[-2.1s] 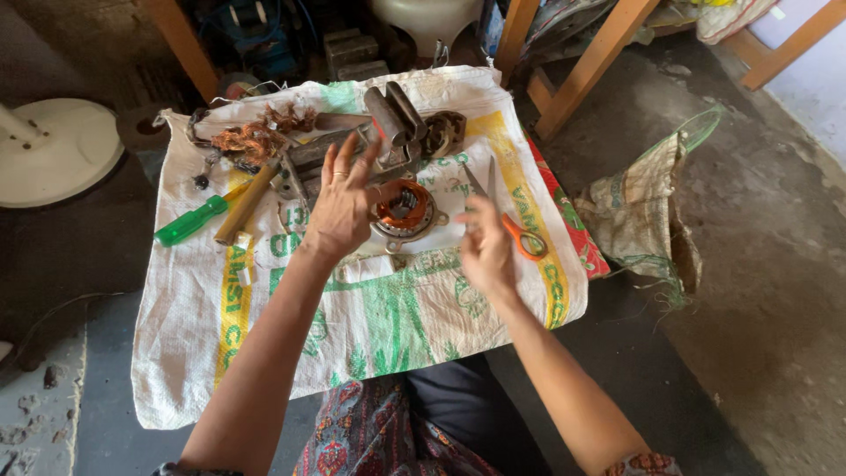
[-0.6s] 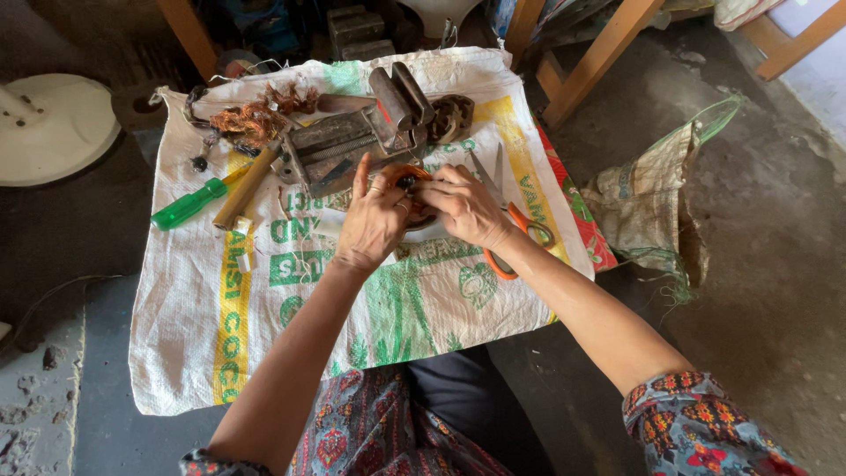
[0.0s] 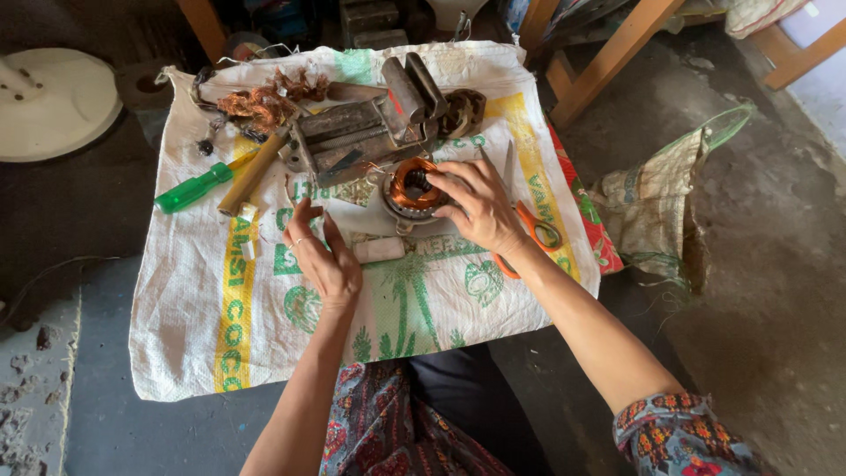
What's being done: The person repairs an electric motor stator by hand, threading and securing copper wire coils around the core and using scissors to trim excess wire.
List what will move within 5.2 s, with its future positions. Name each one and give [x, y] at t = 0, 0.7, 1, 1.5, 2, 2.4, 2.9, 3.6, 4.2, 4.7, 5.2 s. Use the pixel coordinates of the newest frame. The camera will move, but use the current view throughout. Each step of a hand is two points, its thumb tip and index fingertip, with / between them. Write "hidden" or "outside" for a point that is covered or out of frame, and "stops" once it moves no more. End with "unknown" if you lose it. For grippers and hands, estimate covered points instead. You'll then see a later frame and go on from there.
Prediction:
thin copper wire strand: hidden hidden hidden hidden hidden hidden hidden hidden [427, 213] [432, 233] [410, 250]
left hand: [327, 220]/[307, 200] [302, 216]/[281, 207] [305, 214]/[286, 207] [306, 211]/[289, 207] [307, 211]/[290, 206] [301, 215]/[288, 207] [320, 214]/[299, 202] [350, 222]/[344, 219] [352, 225]/[347, 223] [354, 224]/[351, 231] [395, 257]/[399, 261]
right hand: [435, 212]/[430, 176] [422, 226]/[420, 223] [439, 216]/[444, 212] [463, 203]/[466, 204] [484, 206]/[489, 204] [450, 176]/[452, 161] [402, 214]/[409, 198] [436, 182]/[433, 167] [434, 209]/[433, 212] [447, 227]/[444, 233] [426, 252]/[425, 247]

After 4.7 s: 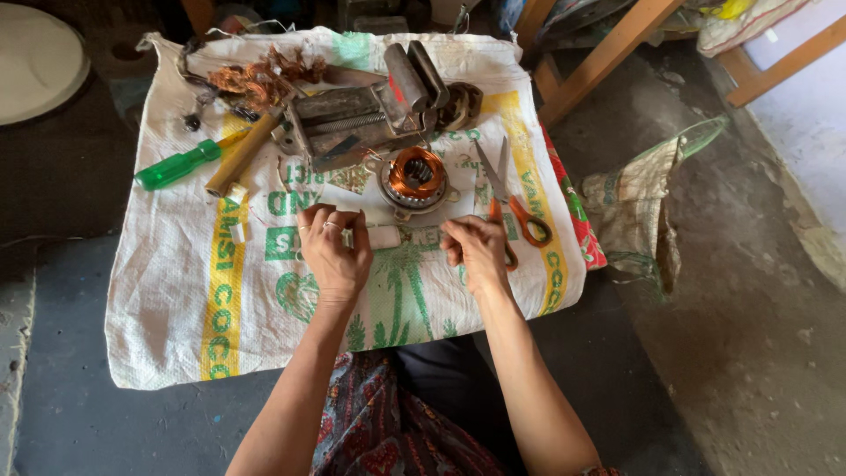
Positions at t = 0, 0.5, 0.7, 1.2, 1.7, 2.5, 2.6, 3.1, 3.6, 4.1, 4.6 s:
thin copper wire strand: [434, 227] [414, 243] [412, 243] [406, 244] [417, 234] [427, 235] stops
left hand: [360, 214]/[356, 221] [398, 249]/[401, 253] [406, 250]/[409, 249] [403, 258]/[408, 248] [413, 223]/[414, 236] [420, 226]/[422, 228] [423, 225]/[421, 227] [420, 223]/[421, 223] [421, 220]/[421, 226] [422, 224]/[420, 229] [416, 232]/[414, 225]
right hand: [450, 222]/[446, 227] [430, 246]/[428, 241] [419, 247]/[419, 240] [409, 241]/[410, 232] [421, 243]/[418, 235] [435, 245]/[436, 238] [442, 244]/[439, 235] [425, 256]/[424, 257] [431, 248]/[431, 247] [438, 237]/[436, 233] [440, 250]/[442, 250]

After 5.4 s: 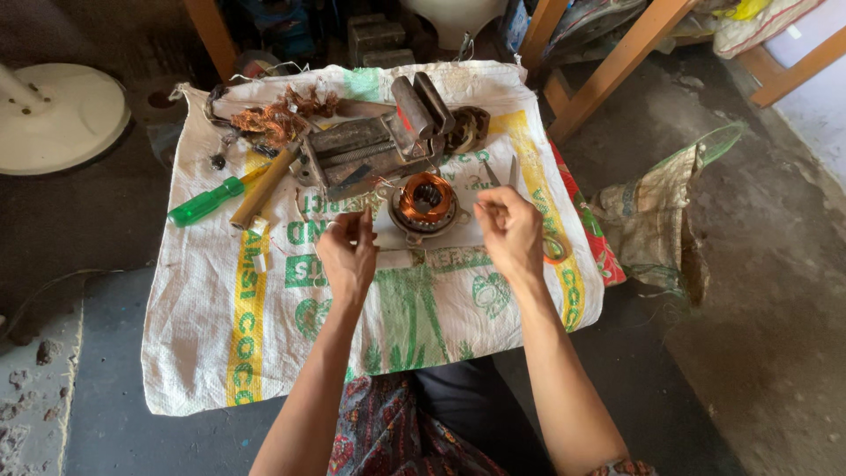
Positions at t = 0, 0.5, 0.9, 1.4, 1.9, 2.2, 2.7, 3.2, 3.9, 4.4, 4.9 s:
thin copper wire strand: [420, 209] [380, 198] [385, 189] [390, 189] [393, 178] [392, 185] [396, 187] [420, 170] [419, 171] [436, 165] [436, 167]
left hand: [365, 215]/[369, 215] [381, 222]/[379, 208] [384, 223]/[380, 216] [384, 225]/[380, 220] [377, 217]/[373, 188] [385, 218]/[385, 182] [388, 223]/[393, 184] [389, 225]/[391, 196] stops
right hand: [476, 209]/[477, 197] [387, 191]/[399, 179] [398, 176]/[401, 172] [402, 178]/[398, 170] [420, 165]/[410, 161] [432, 199]/[405, 182] [434, 216]/[404, 193] [436, 150]/[445, 153] [432, 157]/[436, 155] [453, 144]/[452, 149] [456, 146]/[455, 144]

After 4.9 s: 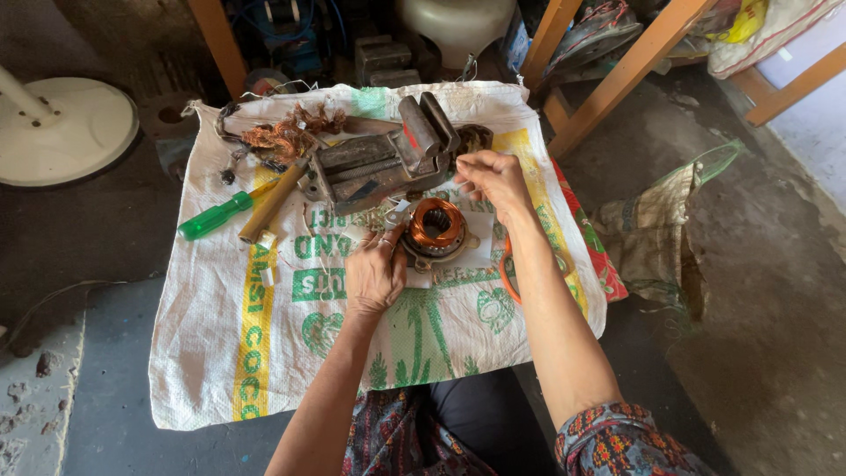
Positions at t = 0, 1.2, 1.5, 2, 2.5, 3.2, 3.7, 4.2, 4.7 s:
right hand: [462, 166]/[461, 164] [442, 208]/[432, 193] [431, 211]/[422, 196] [432, 206]/[423, 205] [451, 194]/[451, 172] [435, 213]/[459, 218] [450, 202]/[458, 196] [456, 246]/[441, 232] [451, 240]/[439, 231]

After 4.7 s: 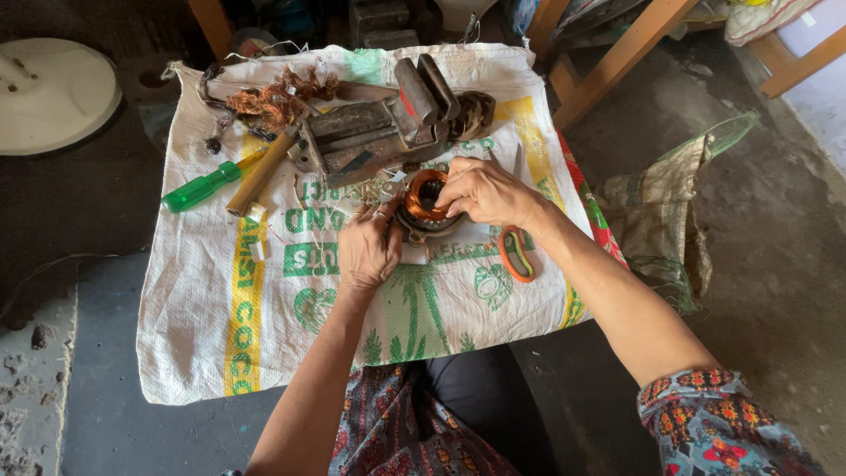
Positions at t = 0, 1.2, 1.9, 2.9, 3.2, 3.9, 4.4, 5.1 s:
left hand: [392, 224]/[396, 192] [387, 223]/[398, 196] [388, 221]/[397, 193] [401, 228]/[400, 202] [399, 226]/[399, 205] [396, 228]/[407, 208] [388, 228]/[399, 204] [375, 220]/[375, 187]
right hand: [450, 211]/[437, 202] [444, 220]/[437, 205] [416, 216]/[425, 202] [411, 202]/[425, 206] [409, 202]/[425, 208] [420, 210]/[426, 203] [430, 197]/[439, 184] [422, 179]/[417, 182]

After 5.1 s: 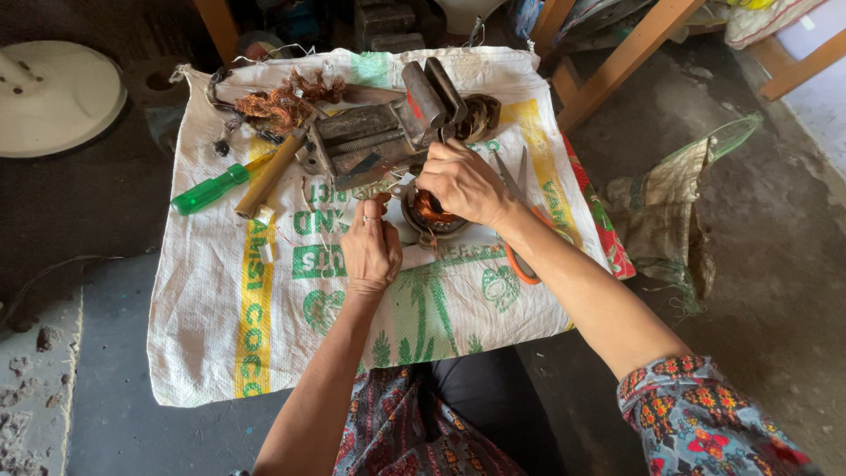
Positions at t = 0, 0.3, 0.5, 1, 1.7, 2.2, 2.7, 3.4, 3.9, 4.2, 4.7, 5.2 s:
right hand: [431, 184]/[426, 187] [437, 183]/[442, 170] [469, 155]/[462, 138] [473, 212]/[456, 200] [454, 219]/[446, 201] [454, 213]/[449, 206] [430, 220]/[436, 192] [435, 210]/[436, 201] [503, 168]/[502, 163] [456, 179]/[475, 168] [444, 174]/[464, 181] [517, 159]/[514, 155]

